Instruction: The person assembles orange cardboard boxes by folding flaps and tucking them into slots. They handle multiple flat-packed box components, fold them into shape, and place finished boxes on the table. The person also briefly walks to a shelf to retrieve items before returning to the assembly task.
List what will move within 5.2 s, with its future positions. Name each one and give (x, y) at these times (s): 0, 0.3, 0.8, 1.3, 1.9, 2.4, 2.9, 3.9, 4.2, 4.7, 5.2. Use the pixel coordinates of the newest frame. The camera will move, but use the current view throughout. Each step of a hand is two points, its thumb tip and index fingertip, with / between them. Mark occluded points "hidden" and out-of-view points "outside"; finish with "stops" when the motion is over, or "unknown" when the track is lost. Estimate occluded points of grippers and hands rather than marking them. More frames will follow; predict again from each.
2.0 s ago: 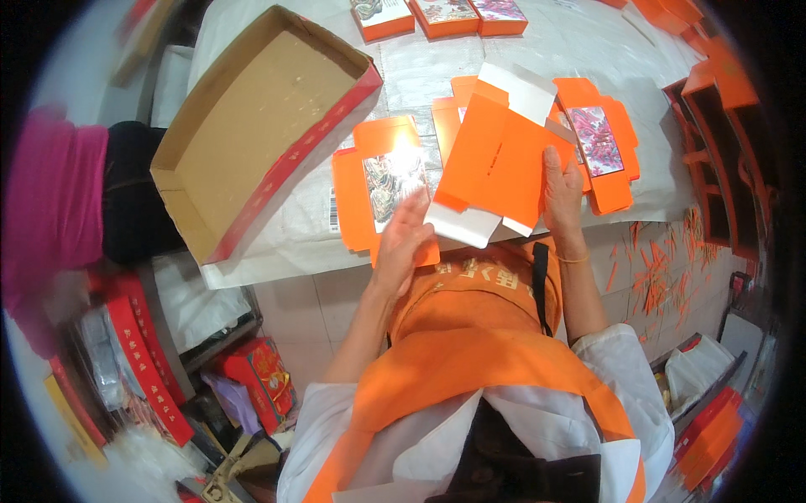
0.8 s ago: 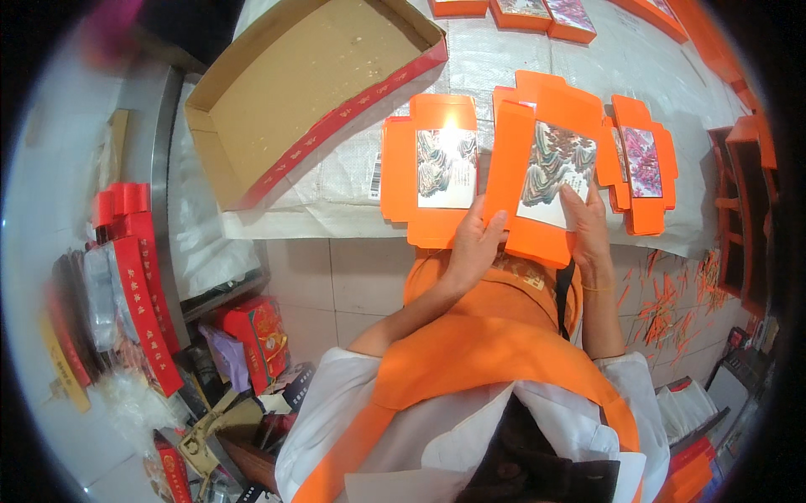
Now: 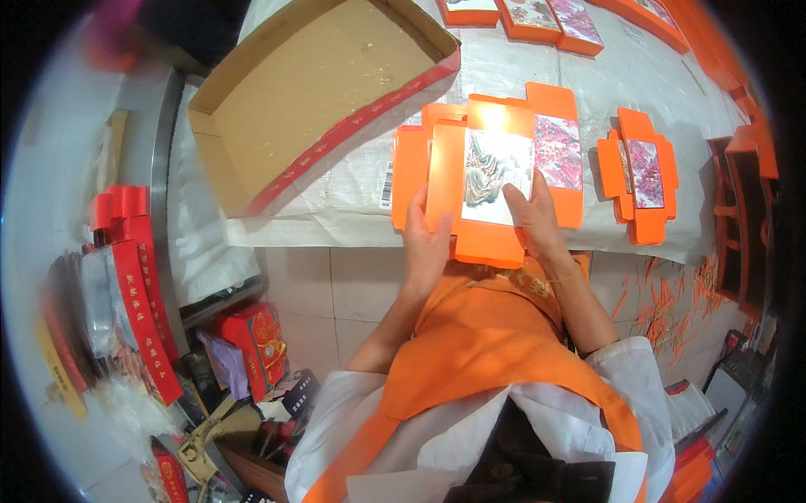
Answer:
flat orange carton with grey landscape print: (489, 180) (451, 178) stops
orange folding box with white inner flap: (616, 170) (616, 170) (616, 170) (616, 170) (616, 170) (616, 170) (615, 168) (607, 141) (540, 141) (578, 181) (548, 188)
left hand: (442, 211)/(427, 186) (418, 212)/(396, 187) (454, 187)/(449, 168) (577, 183)/(577, 158) (593, 158)/(591, 141) (592, 159)/(584, 149) (604, 168)/(595, 167) (527, 144)/(526, 118) (508, 133)/(512, 121) (528, 179)/(525, 171) (530, 201)/(506, 173)
right hand: (507, 184)/(512, 157) (477, 183)/(486, 152) (482, 190)/(485, 163) (649, 192)/(673, 176) (615, 200)/(639, 176) (617, 199)/(640, 175) (617, 197)/(641, 174) (609, 181)/(605, 161) (620, 178)/(610, 161) (589, 214)/(575, 190) (584, 274)/(573, 260)

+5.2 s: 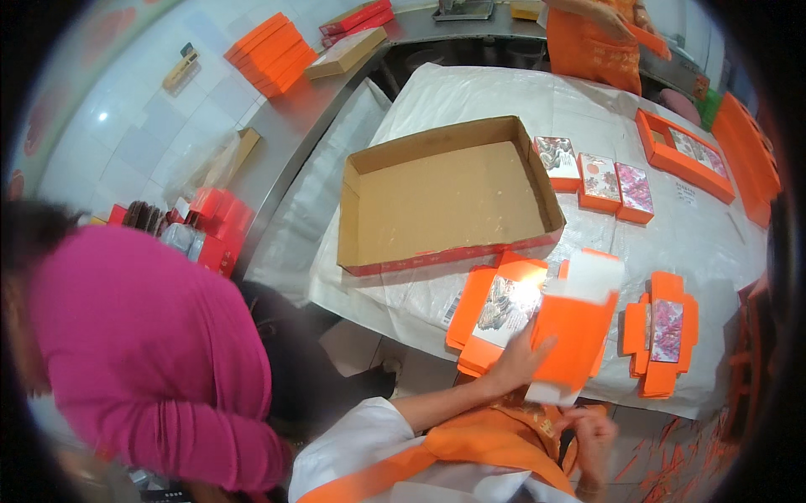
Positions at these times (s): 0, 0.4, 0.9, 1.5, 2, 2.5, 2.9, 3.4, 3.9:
orange folding box with white inner flap: (572, 334) (553, 404) (549, 412) (547, 418) (543, 424) (543, 424) (544, 423) (532, 404) (506, 310)
left hand: (556, 343)/(545, 319) (546, 399)/(550, 357) (555, 376)/(546, 382) (548, 391)/(553, 380) (554, 404)/(562, 386) (559, 393)/(567, 385) (552, 399)/(558, 392) (535, 399)/(541, 363) (477, 298)/(476, 281)
right hand: (584, 408)/(578, 397) (588, 383)/(604, 355) (599, 392)/(593, 390) (585, 391)/(585, 387) (578, 400)/(578, 394) (582, 393)/(577, 394) (582, 399)/(574, 401) (552, 383)/(549, 369) (582, 268)/(582, 254)

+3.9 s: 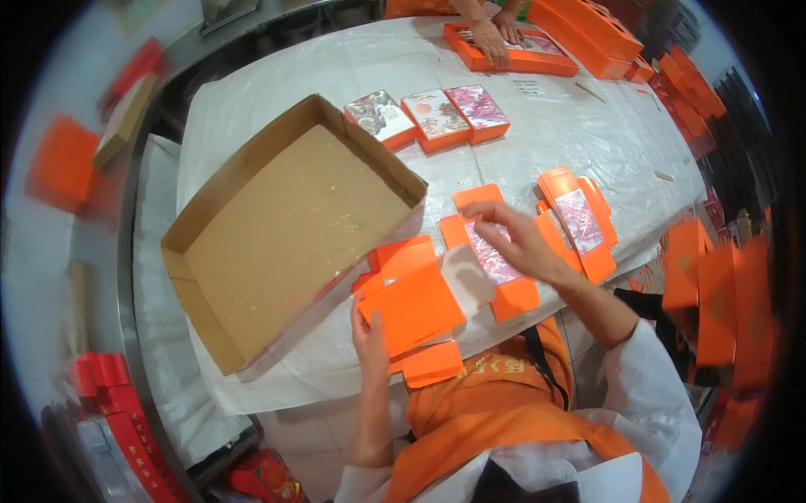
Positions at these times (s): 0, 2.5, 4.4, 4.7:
orange folding box with white inner flap: (414, 306) hidden (736, 234) (733, 226)
right hand: (478, 227)/(467, 211) (672, 375)/(667, 374) (724, 321)/(720, 320) (739, 299)/(737, 299)

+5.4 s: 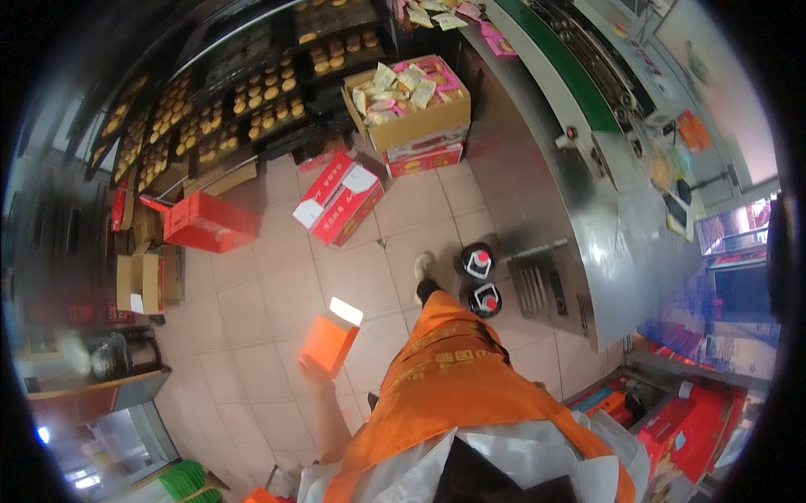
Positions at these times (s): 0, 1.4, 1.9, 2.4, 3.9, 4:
orange folding box with white inner flap: (327, 343) (343, 140) (358, 104) (364, 122) (429, 341) (431, 342)
left hand: (305, 356)/(310, 349) (337, 107)/(335, 119) (361, 79)/(357, 94) (338, 101)/(331, 121) (455, 352)/(460, 350) (457, 352)/(462, 350)
right hand: (514, 384)/(512, 383) (458, 38)/(461, 33) (456, 48)/(455, 41) (461, 55)/(458, 44) (288, 255)/(291, 253) (278, 263)/(281, 262)

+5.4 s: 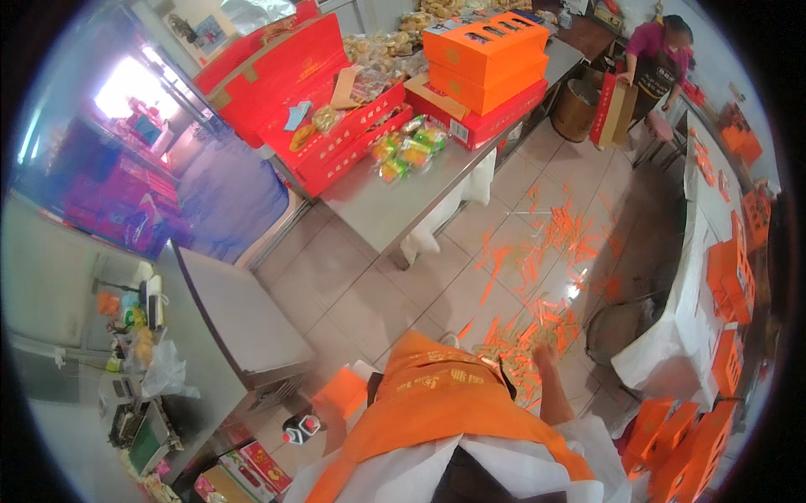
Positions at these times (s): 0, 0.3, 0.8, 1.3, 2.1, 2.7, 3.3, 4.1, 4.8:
orange folding box with white inner flap: (343, 394) (363, 326) (415, 158) (582, 176) (618, 108) (651, 108) (676, 118) (720, 132) (737, 113)
left hand: (347, 392)/(351, 389) (375, 359)/(380, 360) (405, 150)/(405, 139) (565, 156)/(564, 157) (610, 94)/(610, 101) (644, 94)/(642, 99) (675, 105)/(673, 110) (719, 121)/(718, 125) (736, 107)/(735, 111)
right hand: (539, 343)/(537, 348) (522, 242)/(517, 242) (565, 304)/(559, 310) (609, 178)/(602, 186) (634, 112)/(636, 122) (657, 105)/(655, 112) (684, 121)/(682, 131) unknown

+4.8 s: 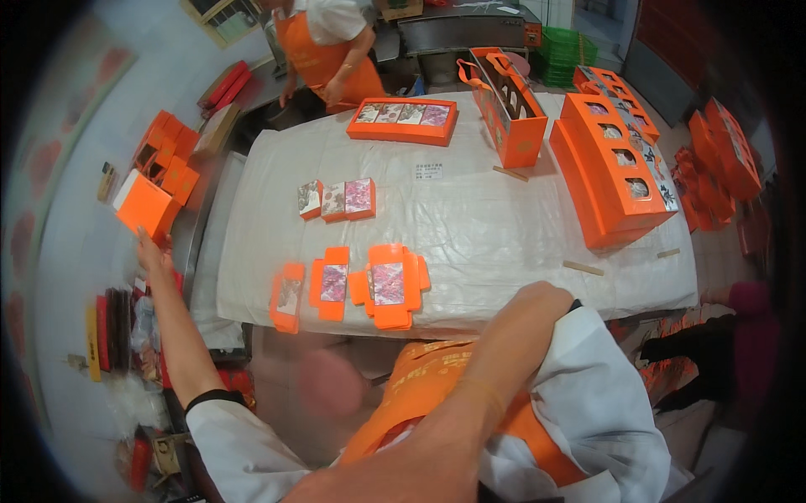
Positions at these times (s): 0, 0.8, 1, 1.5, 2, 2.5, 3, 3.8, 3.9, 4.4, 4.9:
orange folding box with white inner flap: (147, 207) (340, 208) (396, 213) (442, 300) (389, 184) (313, 147) (518, 199) (441, 212) stops
left hand: (138, 226)/(149, 225) (321, 235)/(329, 235) (377, 241)/(384, 240) (429, 322)/(433, 319) (379, 333)/(384, 325) (313, 326)/(318, 322) (328, 314)/(334, 309) (348, 336)/(351, 331) (341, 335)/(343, 331) (292, 305)/(280, 302) (284, 303)/(284, 302)
right hand: outside outside outside (475, 316)/(484, 287) (401, 197)/(402, 192) (314, 157)/(321, 154) (530, 204)/(534, 207) (479, 246)/(482, 253) (466, 261)/(468, 267) (323, 308)/(327, 313) (302, 300)/(308, 299)

